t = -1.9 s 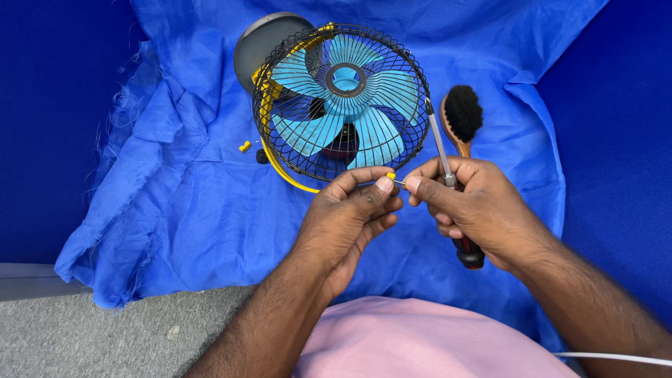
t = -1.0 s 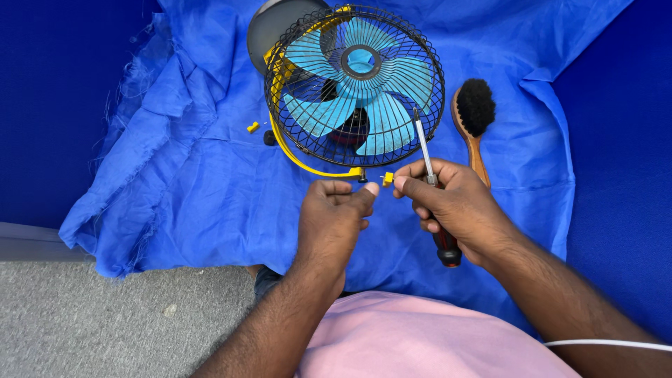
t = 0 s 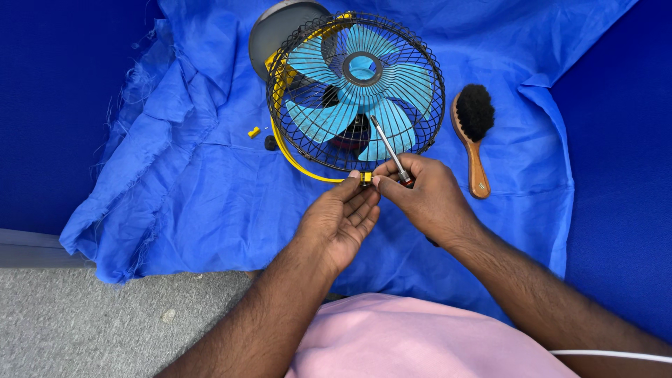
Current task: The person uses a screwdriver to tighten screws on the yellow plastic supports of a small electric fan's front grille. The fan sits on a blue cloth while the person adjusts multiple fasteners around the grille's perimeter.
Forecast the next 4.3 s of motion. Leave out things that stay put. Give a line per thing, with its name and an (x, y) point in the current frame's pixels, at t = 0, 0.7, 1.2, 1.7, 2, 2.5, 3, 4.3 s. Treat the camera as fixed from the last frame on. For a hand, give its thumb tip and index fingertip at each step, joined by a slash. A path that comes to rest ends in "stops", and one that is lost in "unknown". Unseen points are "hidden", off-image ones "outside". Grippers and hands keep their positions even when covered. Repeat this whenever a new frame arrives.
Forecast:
black and red screwdriver: (405, 177) (416, 184) (452, 174) (454, 185) (457, 177) stops
right hand: (377, 182)/(380, 180) (385, 183)/(400, 180) (455, 169)/(440, 149) (468, 202)/(465, 182) (471, 192)/(470, 169) (462, 190)/(468, 155) (467, 187)/(458, 176) (480, 172)/(486, 189)

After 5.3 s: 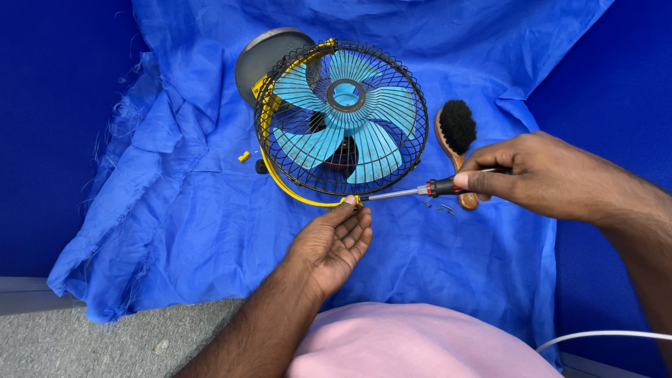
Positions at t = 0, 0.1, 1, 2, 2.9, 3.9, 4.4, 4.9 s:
black and red screwdriver: (432, 188) (430, 190) (432, 178) (433, 182) (431, 190) (430, 187) (425, 189) (452, 176)
left hand: (349, 199)/(358, 203) (350, 199)/(357, 203) (337, 193)/(351, 200) stops
right hand: (454, 186)/(462, 196) (464, 190)/(476, 206) (473, 188)/(466, 163) (459, 191)/(451, 168) (454, 189)/(455, 189) (449, 200)/(448, 186) (433, 195)/(433, 192) (465, 189)/(457, 185)

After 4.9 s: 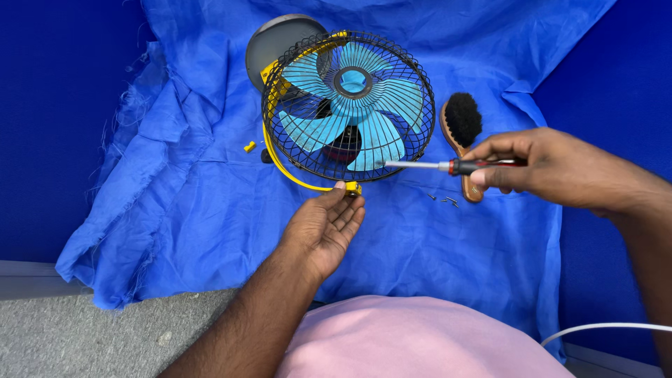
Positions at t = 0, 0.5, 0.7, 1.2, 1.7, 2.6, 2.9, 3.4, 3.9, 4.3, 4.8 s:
black and red screwdriver: (458, 167) (484, 183) (473, 192) (464, 192) (448, 191) (397, 181) (390, 181) (388, 184) (387, 182) (386, 183) (379, 180)
small metal screw: (450, 200) (450, 200) (450, 200) (446, 202) (428, 198) (358, 182) (349, 177) (335, 166) (321, 157) (325, 154) (335, 165)
right hand: (471, 181)/(462, 176) (464, 197)/(468, 199) (454, 205)/(458, 202) (448, 208)/(457, 207) (432, 202)/(440, 200) (369, 202)/(372, 197) (364, 199)/(367, 196) (364, 201)/(367, 197) (362, 198)/(367, 194) (360, 197)/(363, 198) (354, 193)/(357, 193)

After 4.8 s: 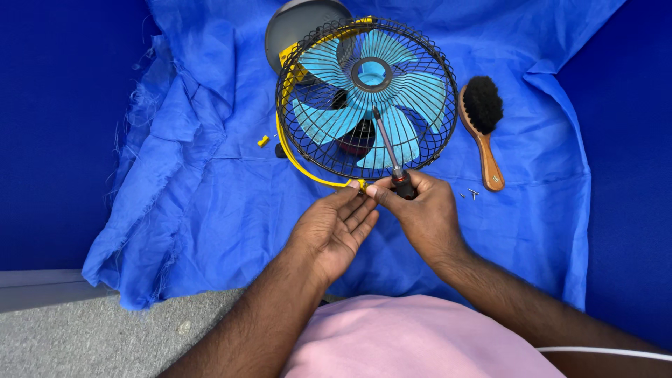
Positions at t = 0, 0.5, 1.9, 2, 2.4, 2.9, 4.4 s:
black and red screwdriver: (399, 176) (408, 178) (443, 195) (440, 192) (441, 192) (436, 192) (372, 207)
small yellow plastic clamp: (362, 185) (361, 185) (354, 184) (354, 184) (354, 183) (353, 184) (305, 169)
small metal screw: (365, 189) (368, 187) (362, 188) (361, 188) (362, 187) (360, 188) (312, 178)
left hand: (353, 184)/(363, 183) (349, 185)/(358, 184) (344, 182)/(352, 183) (343, 183)/(351, 185) (344, 182)/(350, 183) (342, 182)/(351, 184) (293, 160)/(305, 163)
right hand: (372, 189)/(375, 188) (395, 199)/(399, 187) (448, 211)/(448, 191) (457, 203)/(455, 198) (458, 212)/(467, 197) (467, 207)/(474, 203) (387, 235)/(391, 216)

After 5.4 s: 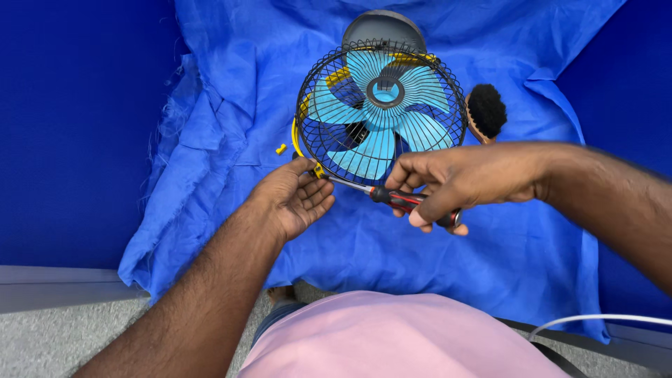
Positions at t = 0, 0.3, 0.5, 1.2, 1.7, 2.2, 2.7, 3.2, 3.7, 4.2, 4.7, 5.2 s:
black and red screwdriver: (380, 194) (370, 191) (357, 206) (362, 206) (371, 209) (367, 205) (363, 205) (367, 206) (367, 209) (365, 211) (366, 209) (363, 214)
small fan with blue blades: (380, 113) (387, 118) (387, 118) (386, 122) (393, 128) stops
left hand: (313, 160)/(323, 173) (314, 157)/(322, 169) (316, 157)/(324, 168) (314, 154)/(321, 168) (324, 152)/(326, 164) (321, 150)/(322, 160) (317, 149)/(320, 158) (320, 151)/(322, 160) (320, 154)/(323, 163) stops
right hand: (414, 230)/(385, 208) (381, 211)/(379, 210) (361, 230)/(366, 222) (384, 211)/(371, 223) (378, 229)/(383, 212) (378, 228)/(376, 213) (372, 214)/(367, 213) (377, 207)/(367, 211) (378, 212)/(372, 217) (372, 209)/(366, 210) (376, 200)/(364, 211) (366, 210)/(356, 215)

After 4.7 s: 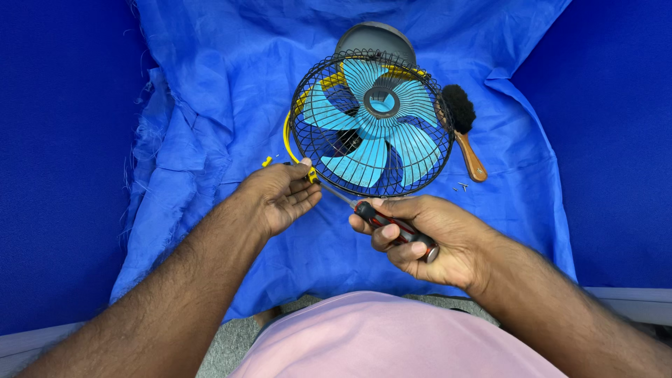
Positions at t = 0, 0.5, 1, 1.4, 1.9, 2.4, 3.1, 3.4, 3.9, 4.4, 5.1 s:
black and red screwdriver: (364, 210) (362, 216) (364, 216) (367, 218) (366, 219) (369, 221) (439, 181) (439, 196) (441, 217) (480, 207) (476, 198)
small fan with blue blades: (372, 124) (371, 125) (372, 125) (372, 123) (371, 122) (373, 123) (370, 124) (379, 129) (379, 125) (382, 133) (360, 145)
small yellow plastic clamp: (313, 174) (313, 177) (314, 178) (315, 177) (315, 176) (316, 177) (315, 178) (325, 181) (336, 178) (330, 189) (283, 184)
left hand: (308, 160)/(311, 170) (307, 162)/(311, 171) (310, 164)/(315, 173) (309, 164)/(312, 172) (310, 162)/(313, 171) (311, 163)/(314, 173) (308, 165)/(313, 177) (320, 168)/(325, 179) (331, 167)/(335, 176) (326, 180)/(330, 187) (278, 172)/(282, 179)
right hand: (373, 200)/(362, 212) (365, 212)/(354, 217) (373, 208)/(361, 219) (363, 227)/(368, 218) (367, 230)/(368, 222) (362, 228)/(368, 229) (413, 196)/(410, 189) (414, 212)/(411, 205) (411, 229)/(413, 216) (453, 224)/(454, 207) (451, 222)/(455, 198)

